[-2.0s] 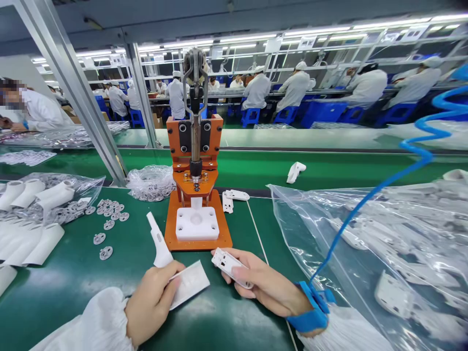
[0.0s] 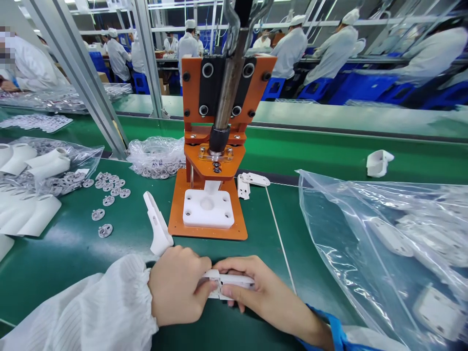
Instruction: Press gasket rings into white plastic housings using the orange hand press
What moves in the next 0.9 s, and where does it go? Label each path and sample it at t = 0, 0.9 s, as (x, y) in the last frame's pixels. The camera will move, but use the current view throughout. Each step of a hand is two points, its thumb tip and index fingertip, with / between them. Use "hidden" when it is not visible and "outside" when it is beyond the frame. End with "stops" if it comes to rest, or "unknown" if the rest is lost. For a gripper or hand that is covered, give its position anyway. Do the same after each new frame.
white plastic housing shell: (208, 284) (196, 284)
left hand: (211, 279)/(203, 283) (174, 233)/(165, 253)
right hand: (219, 284)/(211, 280) (225, 276)/(217, 272)

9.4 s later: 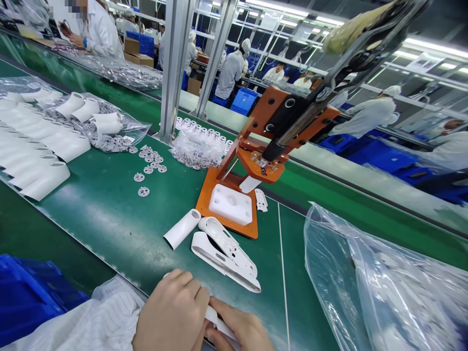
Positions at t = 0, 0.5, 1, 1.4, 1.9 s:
white plastic housing shell: (210, 314) (214, 316) (228, 281) (198, 269) (198, 269)
white plastic insert plate: (227, 330) (225, 325) (249, 285) (227, 281) hidden
left hand: (201, 313)/(201, 318) (201, 303)/(203, 316) (218, 275)/(228, 277) (173, 238)/(183, 229) (79, 192)/(68, 177)

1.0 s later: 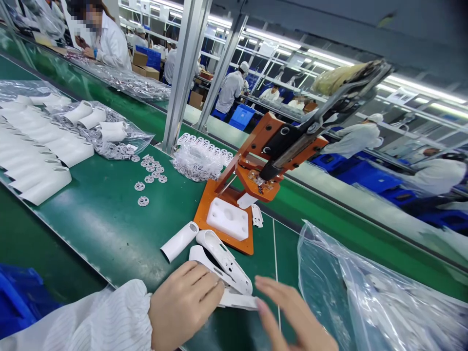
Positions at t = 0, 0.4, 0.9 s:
white plastic housing shell: (222, 297) (194, 283) (194, 283)
white plastic insert plate: (244, 302) (222, 297) hidden
left hand: (213, 291)/(222, 293) (171, 250)/(181, 242) (78, 198)/(69, 181)

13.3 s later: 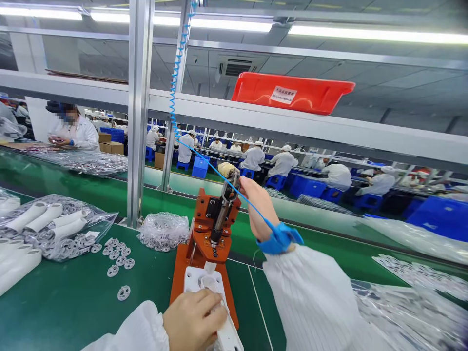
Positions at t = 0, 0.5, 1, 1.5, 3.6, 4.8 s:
assembled white plastic housing: (222, 317) (220, 317) (215, 311) (207, 309) hidden (194, 284)
hand press lever with taped handle: (227, 171) (232, 163) (245, 157) (247, 158) (250, 156) (253, 160)
left hand: (217, 319)/(227, 314) (207, 311)/(221, 307) (213, 308)/(220, 304) (199, 304)/(212, 299) unknown
right hand: (242, 175)/(233, 176) (228, 155)/(226, 160) (232, 154)/(241, 147) (235, 154)/(243, 149) (239, 155)/(248, 155) (288, 138)/(247, 156)

